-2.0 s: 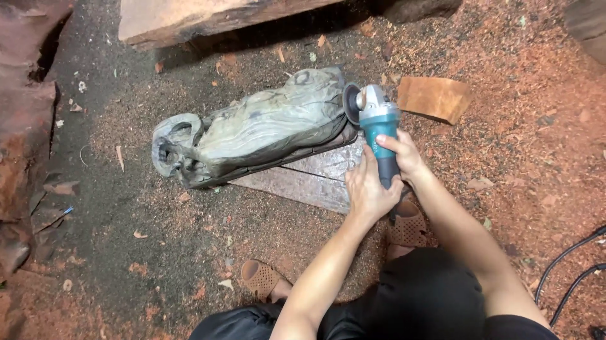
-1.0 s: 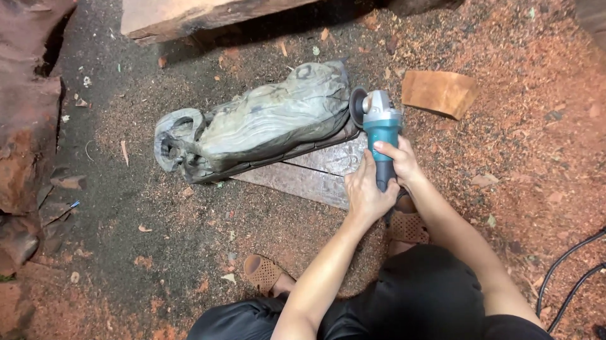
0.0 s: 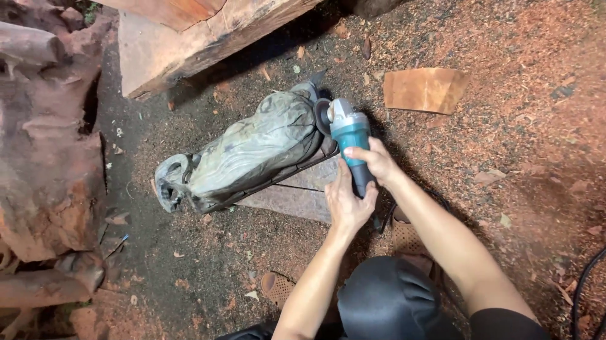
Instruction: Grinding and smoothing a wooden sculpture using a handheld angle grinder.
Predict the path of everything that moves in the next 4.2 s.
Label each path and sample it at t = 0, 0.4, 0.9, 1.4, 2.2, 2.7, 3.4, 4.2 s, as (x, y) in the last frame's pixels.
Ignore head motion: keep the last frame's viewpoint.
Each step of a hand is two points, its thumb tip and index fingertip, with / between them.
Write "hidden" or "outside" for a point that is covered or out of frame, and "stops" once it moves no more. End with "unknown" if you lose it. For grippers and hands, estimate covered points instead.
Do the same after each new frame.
teal angle grinder: (351, 140) (378, 100) (320, 125) (368, 160) (356, 199) (339, 188) (344, 178) (311, 175)
gray wooden buffalo sculpture: (248, 151) (248, 151) (264, 153) (249, 169) stops
left hand: (372, 186)/(342, 160) (248, 195)/(244, 196) (194, 204)/(195, 216) (206, 213)/(214, 208) (359, 230)/(349, 212) (358, 225)/(341, 202) (375, 225)/(349, 191) (350, 225)/(327, 185)
right hand: (338, 149)/(342, 147) (379, 112)/(365, 103) (327, 133)/(304, 113) (363, 185)/(357, 153) (342, 222)/(358, 196) (328, 208)/(340, 181) (336, 189)/(346, 178) (310, 200)/(319, 160)

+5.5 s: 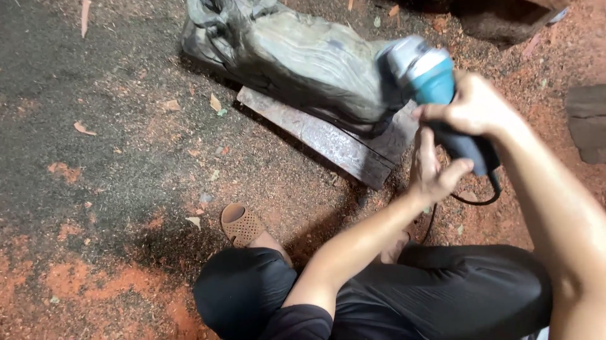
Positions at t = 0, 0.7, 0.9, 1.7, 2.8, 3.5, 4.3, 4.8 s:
teal angle grinder: (437, 94) (453, 93) (448, 91) (440, 94) (445, 94) (447, 85) (454, 73) (443, 88)
left hand: (468, 160)/(449, 107) (475, 159)/(454, 110) (477, 160)/(450, 108) (468, 160)/(441, 113) (462, 160)/(437, 107) (459, 156)/(442, 100) (481, 151)/(446, 86) (471, 155)/(433, 99)
right hand: (423, 112)/(439, 91) (439, 110)/(447, 86) (431, 111)/(441, 91) (425, 116)/(432, 88) (429, 99)/(435, 95) (428, 92)/(433, 89) (437, 85)/(442, 82) (438, 91)/(436, 79)

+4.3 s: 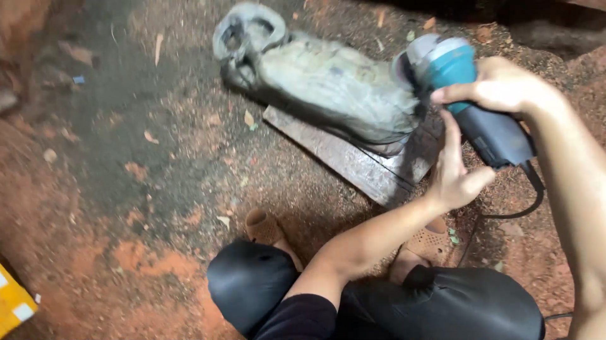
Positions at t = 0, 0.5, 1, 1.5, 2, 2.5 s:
teal angle grinder: (459, 87) (459, 100) (456, 112) (451, 112) (449, 119) (451, 124)
left hand: (486, 171)/(447, 101) (483, 174)/(442, 113) (471, 185)/(439, 129) (460, 182)/(432, 127) (454, 186)/(431, 132) (447, 184)/(427, 133)
right hand: (443, 99)/(456, 94) (458, 103)/(461, 89) (444, 118)/(447, 110) (434, 115)/(441, 109) (439, 121)/(441, 118) (435, 121)/(440, 119)

